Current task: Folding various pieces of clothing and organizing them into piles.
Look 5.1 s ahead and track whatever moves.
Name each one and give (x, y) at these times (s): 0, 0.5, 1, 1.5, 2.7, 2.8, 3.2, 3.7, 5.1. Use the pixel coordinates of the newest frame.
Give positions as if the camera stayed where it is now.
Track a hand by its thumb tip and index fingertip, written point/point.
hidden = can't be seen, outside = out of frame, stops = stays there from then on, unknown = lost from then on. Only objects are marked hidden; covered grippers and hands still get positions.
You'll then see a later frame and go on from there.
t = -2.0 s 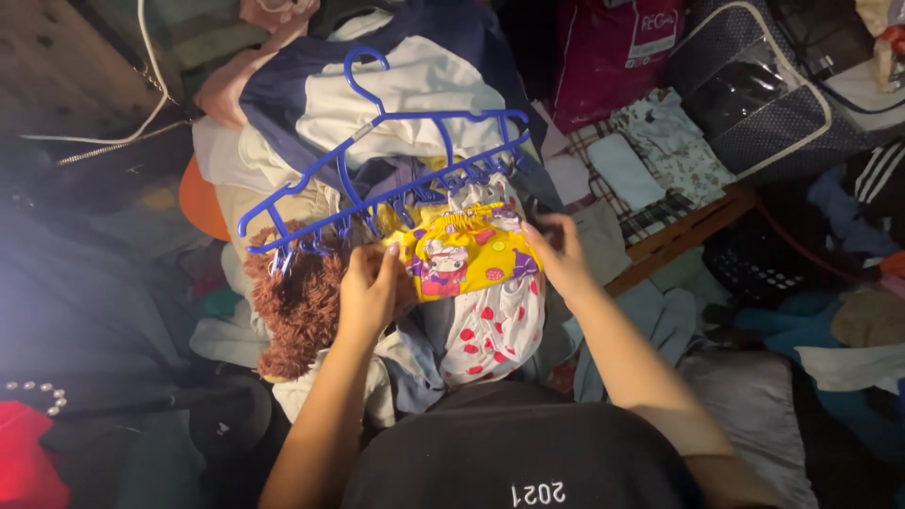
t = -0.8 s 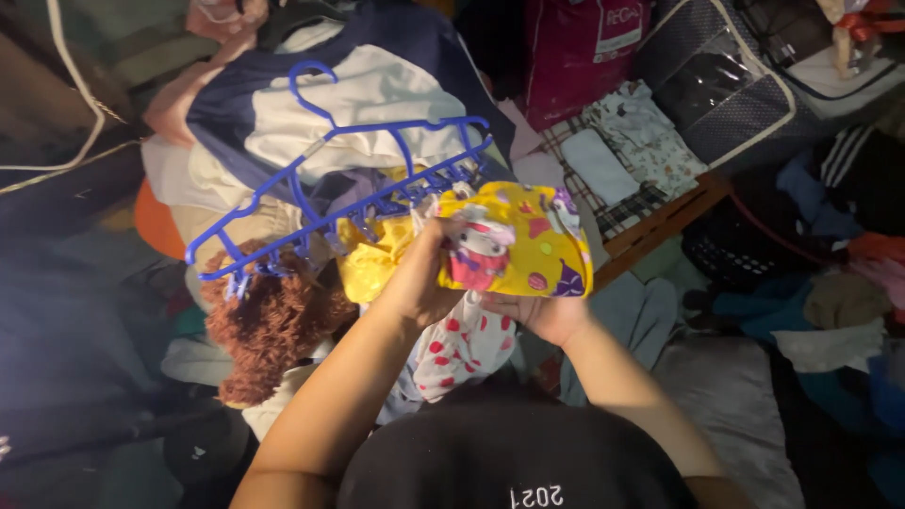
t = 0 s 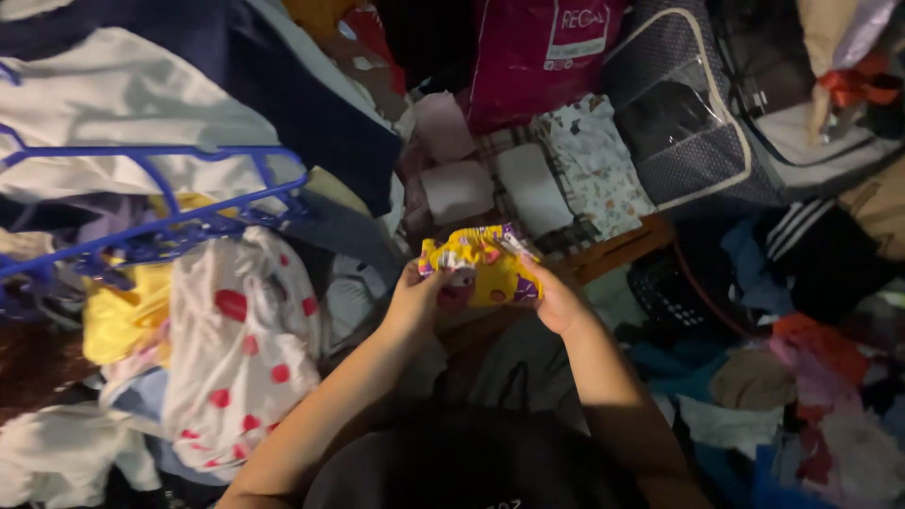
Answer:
yellow cartoon-print garment: (481, 269) (490, 161) (472, 154) (460, 239) stops
white garment with red dots: (243, 351) (243, 351) (243, 351) (243, 351) (243, 351) (243, 351) (390, 334) (391, 361) (392, 417)
blue plastic clip hanger: (85, 198) (85, 198) (85, 198) (85, 198) (85, 198) (85, 198) (85, 198) (259, 212) (24, 288)
left hand: (445, 267)/(440, 255) (447, 250)/(443, 242) (431, 238)/(428, 237) (418, 252)/(414, 241) (271, 363)/(265, 327) (272, 372)/(270, 334) (286, 365)/(288, 335) (353, 275)/(387, 256) (350, 356)/(354, 307)
right hand: (526, 256)/(506, 253) (508, 238)/(505, 237) (489, 238)/(483, 231) (491, 251)/(488, 236) (426, 280)/(407, 270) (415, 286)/(402, 272) (413, 258)/(413, 241) (428, 278)/(423, 265) (484, 333)/(455, 315)

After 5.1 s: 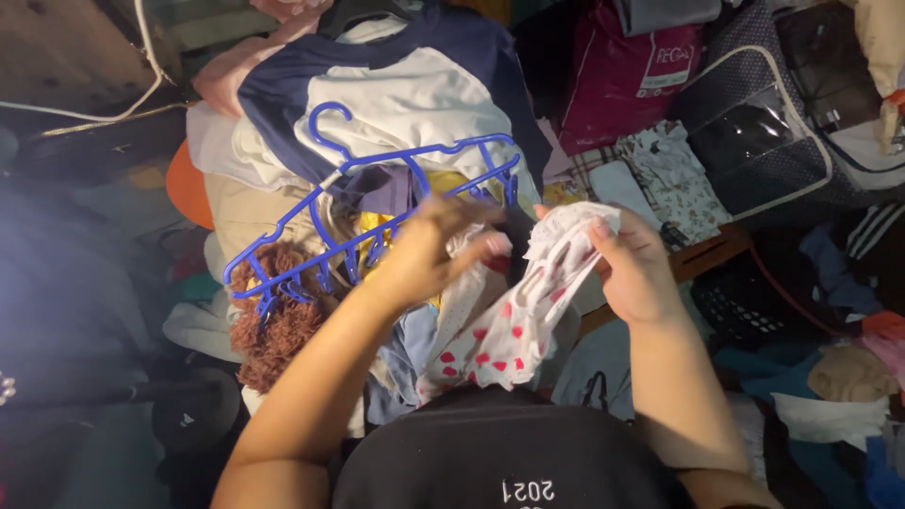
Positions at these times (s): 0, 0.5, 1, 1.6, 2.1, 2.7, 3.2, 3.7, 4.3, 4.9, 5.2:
white garment with red dots: (516, 304) (517, 292) (508, 288) (511, 291) (576, 165) (435, 249) (435, 249) (446, 240) (430, 264) stops
left hand: (495, 249)/(498, 216) (478, 267)/(468, 232) (438, 312)/(415, 292) (368, 291)/(397, 261) (470, 81)/(474, 53) (314, 207)/(348, 199) (365, 328)/(325, 299) (322, 286)/(314, 277) (313, 266)/(319, 244) (304, 267)/(308, 237) (303, 275)/(308, 247)
right hand: (596, 224)/(572, 218) (622, 205)/(603, 201) (603, 228)/(624, 197) (642, 225)/(620, 185) (802, 142)/(825, 131) (435, 392)/(414, 365) (502, 333)/(520, 315) (591, 288)/(591, 276) (495, 332)/(508, 272) (537, 278)/(535, 290) (513, 302)/(514, 301)

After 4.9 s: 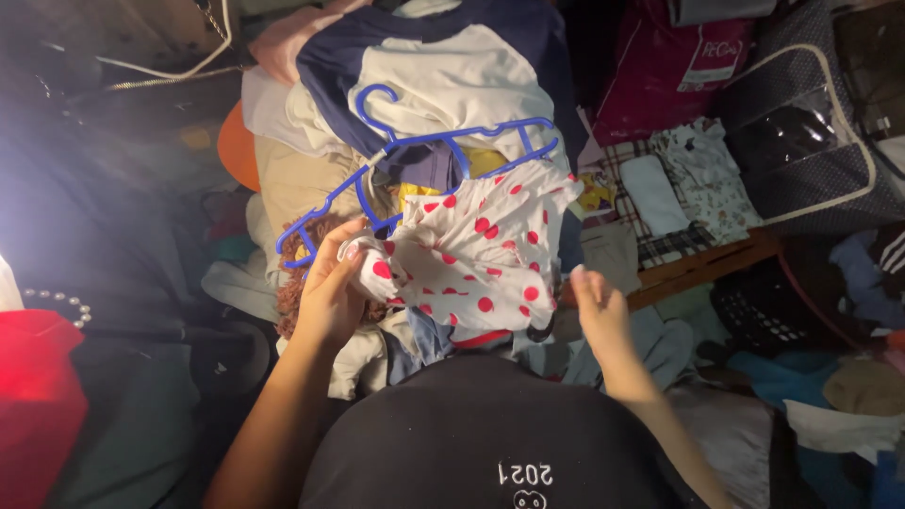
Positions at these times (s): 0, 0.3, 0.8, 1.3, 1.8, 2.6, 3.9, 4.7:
white garment with red dots: (474, 254) (477, 257) (477, 256) (520, 136) (525, 58) (473, 210) (467, 201) (461, 196)
left hand: (355, 252)/(361, 224) (352, 260)/(358, 234) (354, 263)/(358, 235) (409, 9)/outside (375, 68)/(375, 7) (368, 293)/(370, 274) (391, 159)/(383, 148) (383, 160)/(376, 143)
right hand: (576, 281)/(572, 293) (550, 303)/(551, 302) (558, 297)/(549, 293) (677, 62)/(658, 57) (696, 143)/(675, 120) (605, 287)/(595, 279) (553, 130)/(556, 107) (561, 181)/(562, 169)

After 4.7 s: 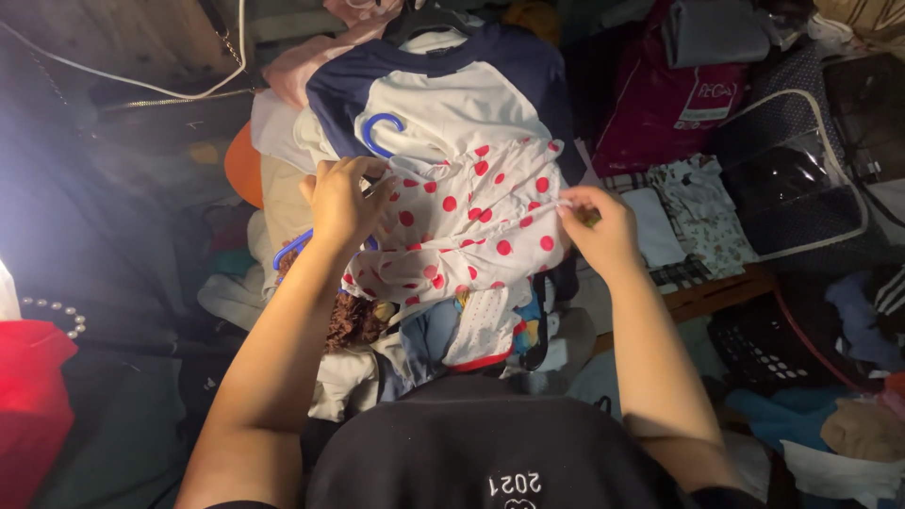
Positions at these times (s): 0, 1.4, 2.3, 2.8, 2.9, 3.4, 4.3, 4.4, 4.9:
white garment with red dots: (464, 223) (460, 256) (454, 255) (405, 260) (413, 258) (469, 257) (477, 253) stops
left hand: (390, 186)/(384, 170) (365, 311)/(369, 300) (391, 293)/(390, 287) (340, 289)/(316, 266) (377, 283)/(351, 255) (483, 300)/(480, 237) (474, 283)/(491, 240) (468, 296)/(492, 244) (448, 296)/(444, 242)
right hand: (561, 212)/(562, 200) (552, 275)/(551, 270) (439, 317)/(456, 252) (415, 328)/(421, 261) (413, 325)/(419, 259) (427, 314)/(419, 270) (463, 346)/(465, 314) (461, 328)/(454, 308) (435, 285)/(444, 232)

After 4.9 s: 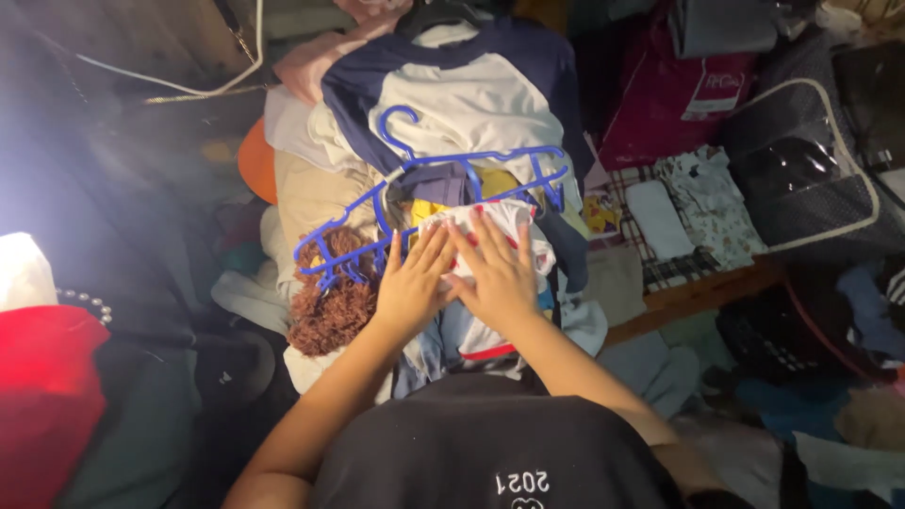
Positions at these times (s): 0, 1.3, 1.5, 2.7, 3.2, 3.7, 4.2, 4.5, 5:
white garment with red dots: (484, 240) (496, 238) (505, 224) (554, 284) (544, 291) (543, 301) (553, 308) (555, 325) (594, 383)
left hand: (457, 287)/(453, 233) (460, 249)/(436, 236) (475, 216)/(479, 210) (532, 231)/(514, 233) (495, 215)/(492, 199) (507, 235)/(518, 199) (458, 252)/(470, 217) (515, 293)/(540, 289) (557, 350)/(567, 320)
right hand: (444, 276)/(453, 223) (566, 274)/(538, 264) (578, 270)/(537, 252) (563, 312)/(523, 287) (578, 320)/(535, 295) (578, 295)/(543, 267) (600, 285)/(536, 257) (618, 286)/(533, 268) (657, 331)/(566, 318)

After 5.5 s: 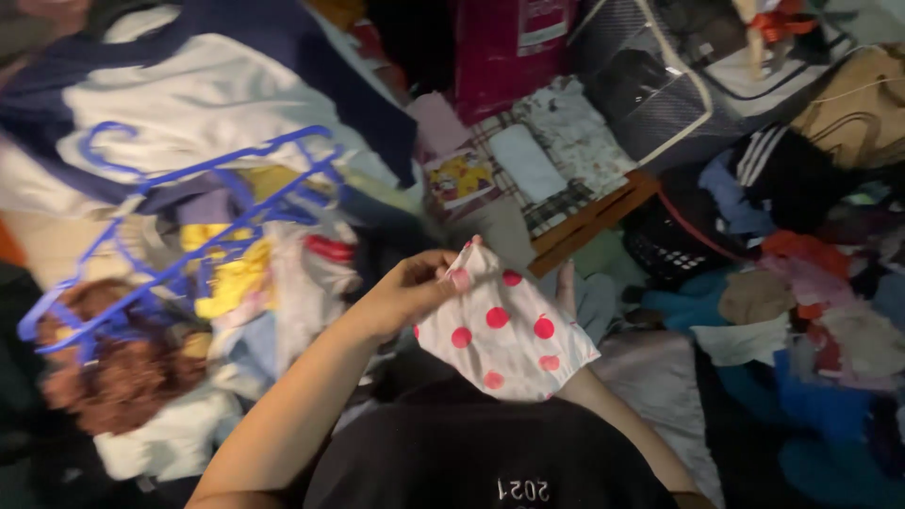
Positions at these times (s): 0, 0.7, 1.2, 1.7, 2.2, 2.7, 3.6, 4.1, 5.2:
white garment with red dots: (502, 322) (641, 167) (545, 71) (491, 58) (436, 82) (413, 85) (419, 58) stops
left hand: (460, 283)/(472, 276) (559, 202)/(564, 200) (508, 137)/(487, 130) (475, 124)/(457, 125) (420, 136)/(421, 138) (417, 140)/(406, 128) (433, 137)/(417, 118) (474, 119)/(441, 96) (511, 249)/(491, 221)
right hand: (572, 247)/(473, 248) (656, 174)/(582, 156) (582, 92)/(517, 103) (496, 125)/(492, 125) (448, 126)/(447, 126) (430, 130)/(430, 124) (430, 142)/(418, 110) (488, 178)/(477, 140) (560, 210)/(563, 162)

